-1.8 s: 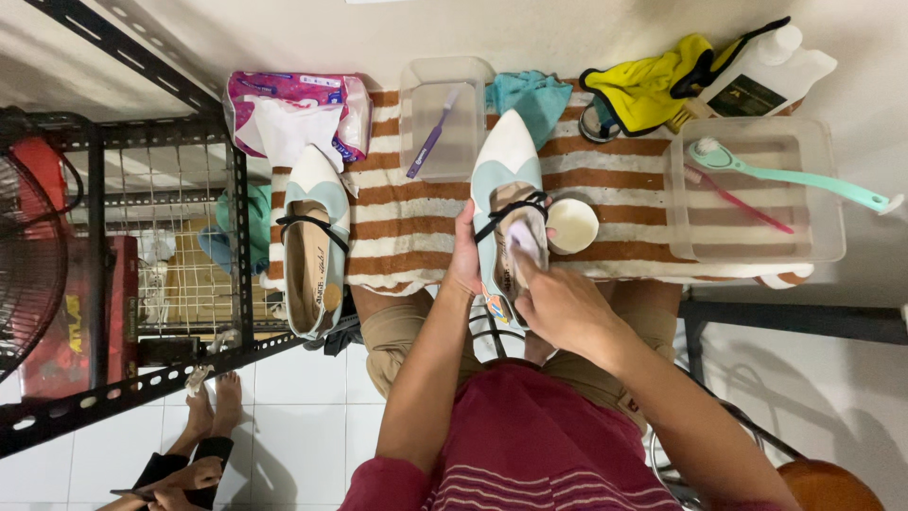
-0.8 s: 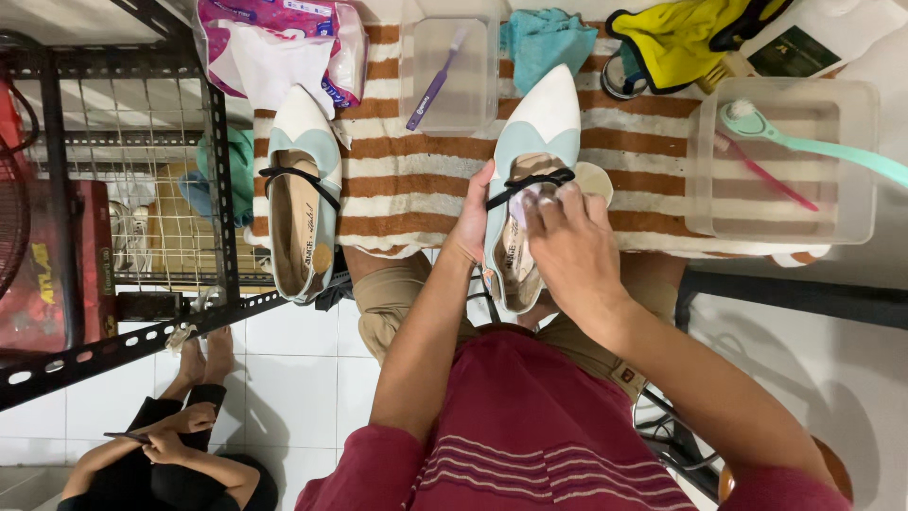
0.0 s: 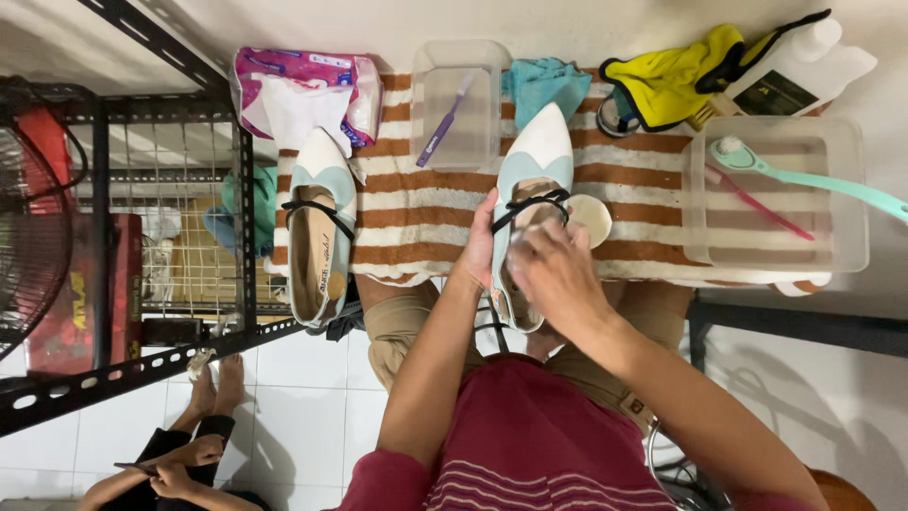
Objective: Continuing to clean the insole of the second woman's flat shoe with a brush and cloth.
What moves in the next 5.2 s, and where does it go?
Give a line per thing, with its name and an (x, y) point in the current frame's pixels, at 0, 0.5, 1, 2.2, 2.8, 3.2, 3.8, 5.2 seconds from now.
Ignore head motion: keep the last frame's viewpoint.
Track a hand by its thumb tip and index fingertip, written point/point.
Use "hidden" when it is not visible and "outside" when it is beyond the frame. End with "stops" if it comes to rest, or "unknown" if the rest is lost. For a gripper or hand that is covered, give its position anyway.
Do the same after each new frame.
small lilac sponge: (522, 253) (522, 255) (532, 206) (523, 204) (497, 259) (511, 248) (533, 230) hidden
right hand: (521, 274)/(521, 263) (532, 282)/(523, 269) (525, 234)/(529, 235) (517, 245)/(518, 232) (514, 311)/(499, 299) (510, 313)/(509, 313) (531, 274)/(530, 264) (513, 208)/(514, 205)

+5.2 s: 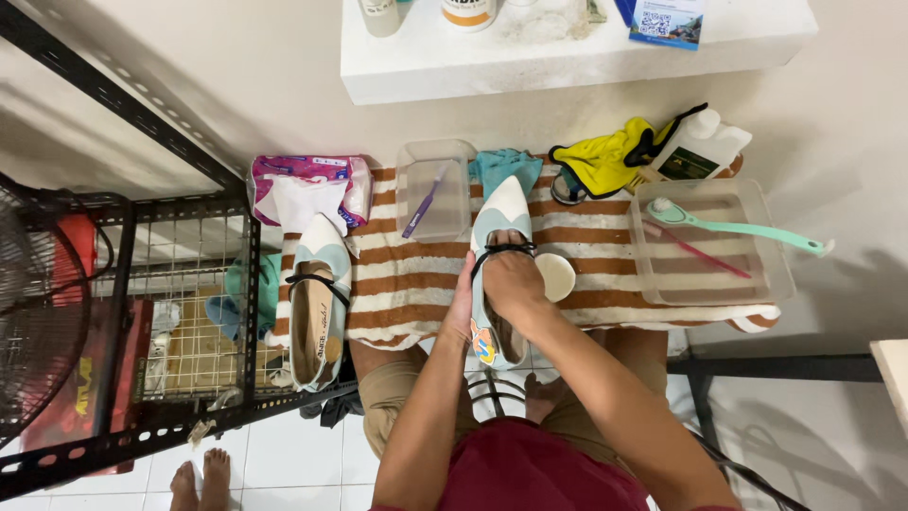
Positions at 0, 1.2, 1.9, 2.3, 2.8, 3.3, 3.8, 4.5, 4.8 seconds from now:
small lilac sponge: hidden (508, 277) (499, 318) (503, 281) (516, 279) (530, 276) (546, 274) stops
yellow and dark gray cloth: (607, 158) (607, 158) (607, 158) (607, 158) (607, 158) (607, 158) (607, 158) (592, 161) (662, 167)
right hand: (490, 268)/(492, 267) (518, 321)/(497, 311) (497, 343)/(504, 346) (514, 314)/(503, 301) (479, 308)/(482, 312) (505, 365)/(499, 364) (560, 296)/(547, 283) (623, 141)/(625, 135) (734, 151)/(723, 144)

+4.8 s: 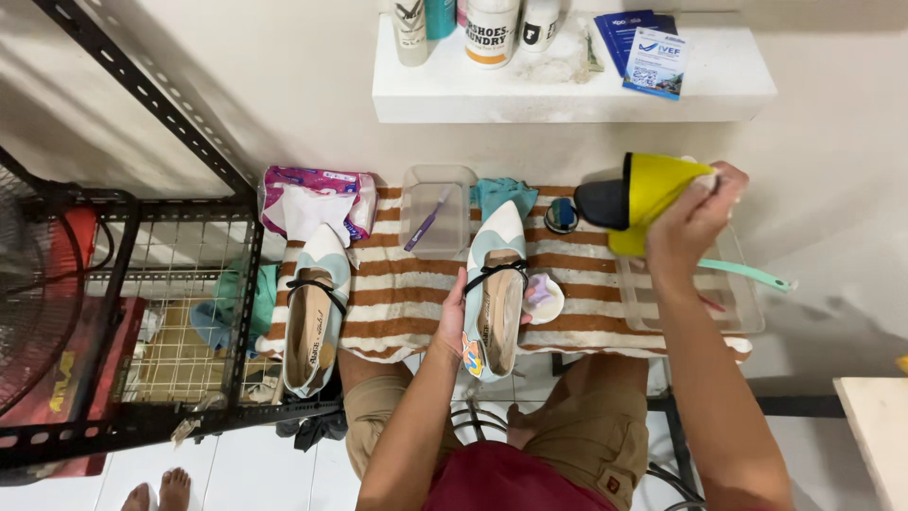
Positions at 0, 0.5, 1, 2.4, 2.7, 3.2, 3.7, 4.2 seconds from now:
white and light blue flat shoe with cartoon print: (495, 290) (480, 274) (507, 285) (474, 285) (491, 285) stops
yellow and dark gray cloth: (647, 199) (492, 312) (515, 322) (495, 319) (507, 276) (504, 302) (500, 327) (496, 331)
left hand: (469, 272)/(516, 277) (459, 271)/(503, 279) (497, 270)/(495, 254) (467, 275)/(494, 278) (477, 280)/(492, 280) (474, 289)/(468, 264) (470, 283)/(457, 261) (476, 283)/(468, 268)
right hand: (709, 188)/(700, 182) (493, 354)/(496, 321) (518, 344)/(511, 329) (512, 367)/(484, 355) (501, 304)/(500, 296) (501, 302)/(484, 286) (509, 389)/(489, 368) (508, 394)/(477, 378)

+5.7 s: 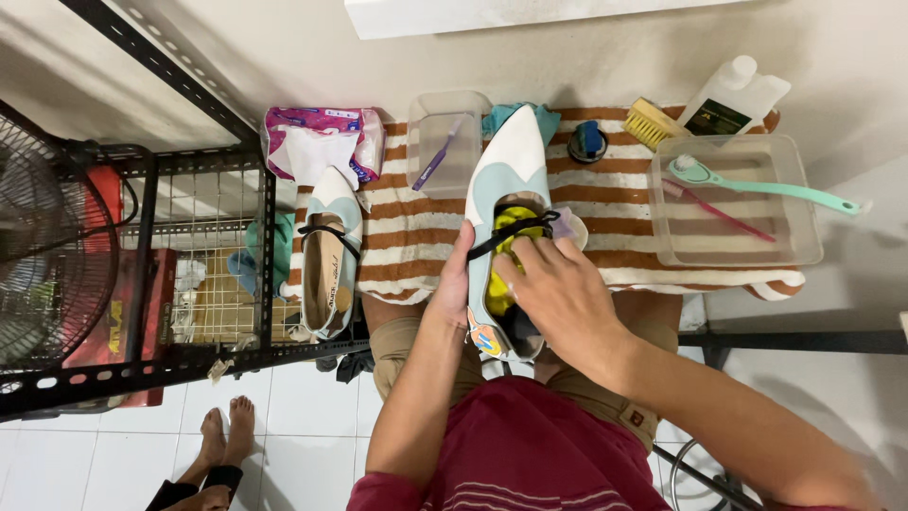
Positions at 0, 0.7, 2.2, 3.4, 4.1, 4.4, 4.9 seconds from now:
white and light blue flat shoe with cartoon print: (508, 230) (510, 232) (519, 292) (506, 232) (476, 228) (484, 229) (496, 228)
yellow and dark gray cloth: (511, 248) (532, 196) (523, 353) (513, 218) (488, 230) (497, 232) (506, 242)
left hand: (474, 223)/(528, 241) (482, 215)/(535, 225) (481, 287)/(519, 260) (474, 214)/(531, 221) (449, 201)/(492, 208) (446, 209)/(508, 212) (469, 217)/(503, 225)
right hand: (528, 281)/(513, 274) (503, 254)/(499, 232) (598, 304)/(593, 303) (519, 303)/(501, 268) (519, 305)/(485, 266) (512, 285)/(478, 271) (514, 283)/(497, 257)

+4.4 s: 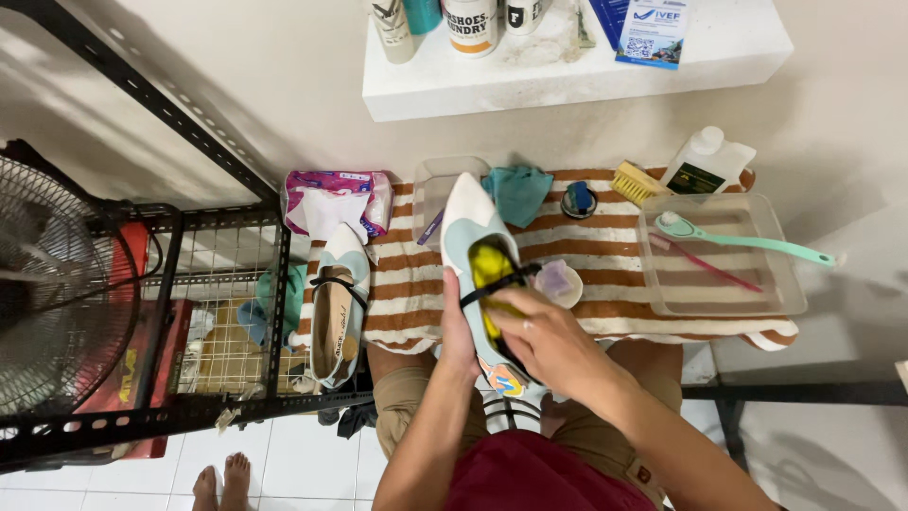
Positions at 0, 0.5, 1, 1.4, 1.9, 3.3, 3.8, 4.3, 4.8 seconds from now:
white and light blue flat shoe with cartoon print: (484, 284) (495, 283) (472, 300) (473, 345) (428, 332) (500, 297) (494, 294) (474, 272) (457, 260)
small lilac sponge: (555, 278) (555, 278) (555, 278) (555, 278) hidden (601, 294) (620, 271) stops
yellow and dark gray cloth: (497, 287) (505, 296) (529, 338) (618, 153) (603, 184) stops
small clear plastic container: (440, 196) (440, 196) (440, 196) (440, 196) (444, 200) (560, 239) stops
purple toothbrush: (431, 226) (431, 226) (431, 226) (431, 226) (431, 226) (431, 226) (431, 226) (557, 249) (566, 224)
small round white cup: (559, 287) (559, 287) (559, 287) (559, 287) (559, 287) (607, 301) (624, 279) (632, 277) (632, 277)
left hand: (449, 266)/(506, 268) (470, 273)/(502, 280) (444, 272)/(487, 286) (431, 320)/(502, 331) (380, 323)/(448, 312) (472, 263)/(518, 290) (473, 266)/(512, 282) (466, 264)/(451, 254) (471, 278)/(474, 266)
right hand: (511, 336)/(479, 324) (514, 334)/(497, 310) (533, 337)/(524, 325) (633, 153)/(656, 154) (484, 222)/(490, 237) (578, 342)/(579, 346) (608, 317)/(612, 317) (532, 279)/(557, 275) (596, 263)/(593, 261)

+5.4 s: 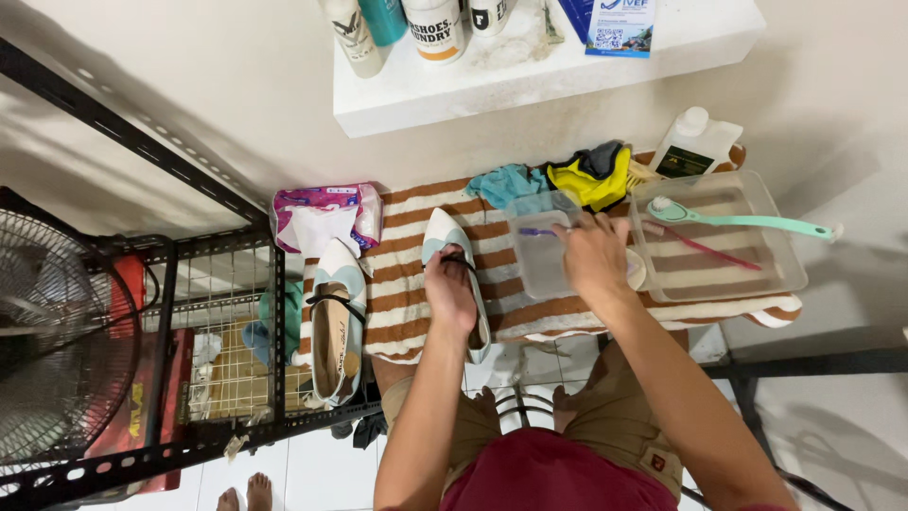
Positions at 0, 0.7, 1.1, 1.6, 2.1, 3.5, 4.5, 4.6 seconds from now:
white and light blue flat shoe with cartoon print: (455, 277) (459, 262) (473, 260) (478, 256) (491, 251) (495, 259) stops
purple toothbrush: (549, 233) (573, 240) (520, 264) (527, 264) (517, 270) (526, 282) (517, 286) (537, 285)
left hand: (436, 258)/(453, 250) (413, 273)/(426, 244) (428, 275)/(438, 243) (438, 275)/(442, 237) (452, 282)/(459, 238) (518, 298)/(470, 247) (525, 310)/(471, 246) (508, 307)/(463, 246)
right hand: (564, 248)/(566, 254) (589, 243)/(588, 259) (539, 262)/(541, 290) (559, 254)/(560, 288) (551, 243)/(556, 282) (565, 256)/(568, 297) (558, 258)/(561, 298) (579, 257)/(579, 309)

